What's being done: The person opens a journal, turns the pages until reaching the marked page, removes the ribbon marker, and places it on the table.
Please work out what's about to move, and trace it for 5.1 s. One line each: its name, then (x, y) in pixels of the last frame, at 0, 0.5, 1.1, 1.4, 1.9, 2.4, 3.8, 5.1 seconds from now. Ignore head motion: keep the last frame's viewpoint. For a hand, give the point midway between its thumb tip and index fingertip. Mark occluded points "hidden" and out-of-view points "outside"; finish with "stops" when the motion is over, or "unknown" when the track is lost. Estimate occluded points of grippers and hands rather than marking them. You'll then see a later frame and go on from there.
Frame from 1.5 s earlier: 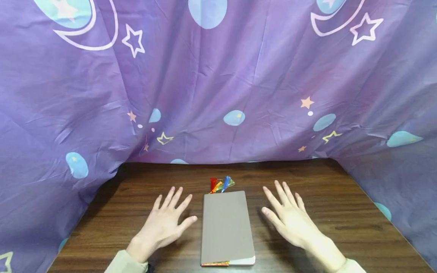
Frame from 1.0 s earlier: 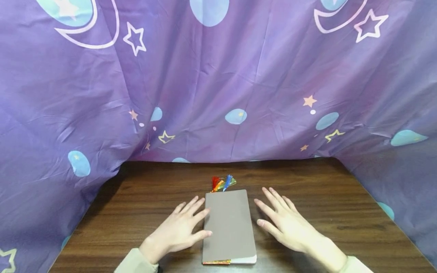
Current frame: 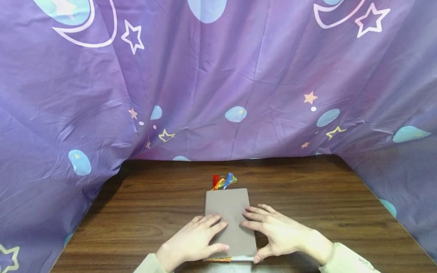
gray-covered journal: (229, 224) (229, 223) (228, 221) (228, 221) (228, 220) (227, 221) (207, 220) (207, 218)
left hand: (233, 231) (241, 239) (243, 231) (239, 228) (239, 222) (227, 228) (196, 222) (197, 212)
right hand: (253, 237) (250, 234) (243, 228) (240, 221) (247, 215) (247, 230) (245, 240) (228, 223)

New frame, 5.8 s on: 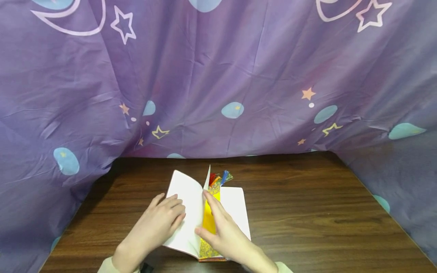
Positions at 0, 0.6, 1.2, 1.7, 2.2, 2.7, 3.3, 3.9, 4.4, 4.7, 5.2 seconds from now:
yellow bookmark with red tassel: (210, 220) (210, 220) (210, 220) (210, 220) (210, 220) (208, 220) (210, 217) (219, 210) (233, 203) (245, 198) (260, 195)
left hand: (192, 211) (197, 198) (200, 210) (194, 209) (190, 208) (191, 209) (193, 209) (193, 209) (189, 211) (190, 211) (195, 210)
right hand: (207, 207) (195, 221) (192, 231) (204, 206) (216, 192) (222, 191) (223, 200) (233, 193) (246, 187) (258, 183) (272, 180)

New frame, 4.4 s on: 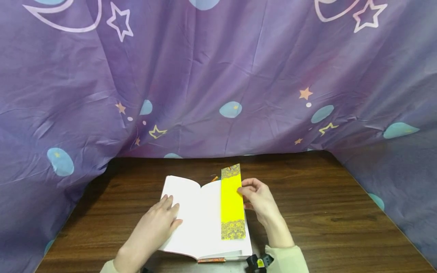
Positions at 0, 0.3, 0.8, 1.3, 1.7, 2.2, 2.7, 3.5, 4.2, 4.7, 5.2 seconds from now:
yellow bookmark with red tassel: (232, 202) (244, 198) (259, 195) (266, 205) (265, 217) (264, 219) (264, 219) (262, 215) stops
right hand: (245, 187) (256, 183) (270, 179) (274, 188) (273, 200) (275, 206) (267, 197) (237, 222) (236, 236) (236, 223) (213, 214)

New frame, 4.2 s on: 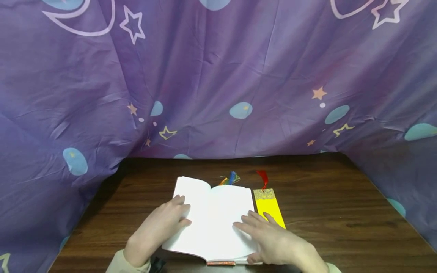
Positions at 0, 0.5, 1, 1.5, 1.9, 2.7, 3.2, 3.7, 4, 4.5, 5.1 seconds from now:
left hand: (196, 216) (195, 217) (195, 214) (194, 209) (191, 205) (197, 200) (194, 207) stops
right hand: (246, 239) (246, 226) (222, 216) (208, 207) (201, 212) (191, 241) (209, 237) (235, 226) (243, 234) (243, 244) (246, 238)

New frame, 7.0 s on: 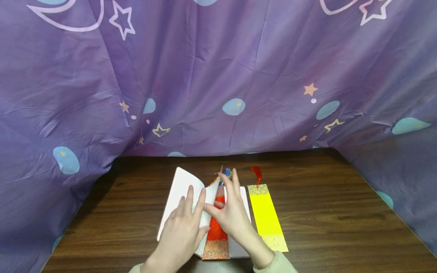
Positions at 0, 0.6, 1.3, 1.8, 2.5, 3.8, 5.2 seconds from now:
red bookmark with orange tassel: (216, 227) (216, 227) (216, 227) (214, 225) (212, 223) (253, 188) (294, 210)
left hand: (214, 208) (205, 213) (196, 216) (192, 214) stops
right hand: (217, 188) (216, 200) (225, 197) (230, 199) (226, 208) (268, 179) (302, 199)

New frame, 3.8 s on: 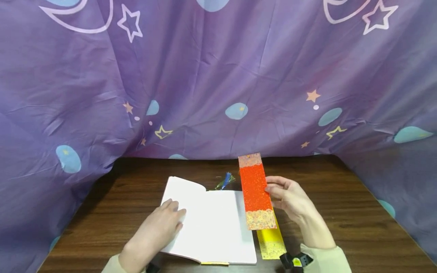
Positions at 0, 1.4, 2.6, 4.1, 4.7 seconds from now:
red bookmark with orange tassel: (256, 191) (294, 215) (290, 220) stops
right hand: (269, 183) (303, 205) (298, 210) (236, 242) (239, 245)

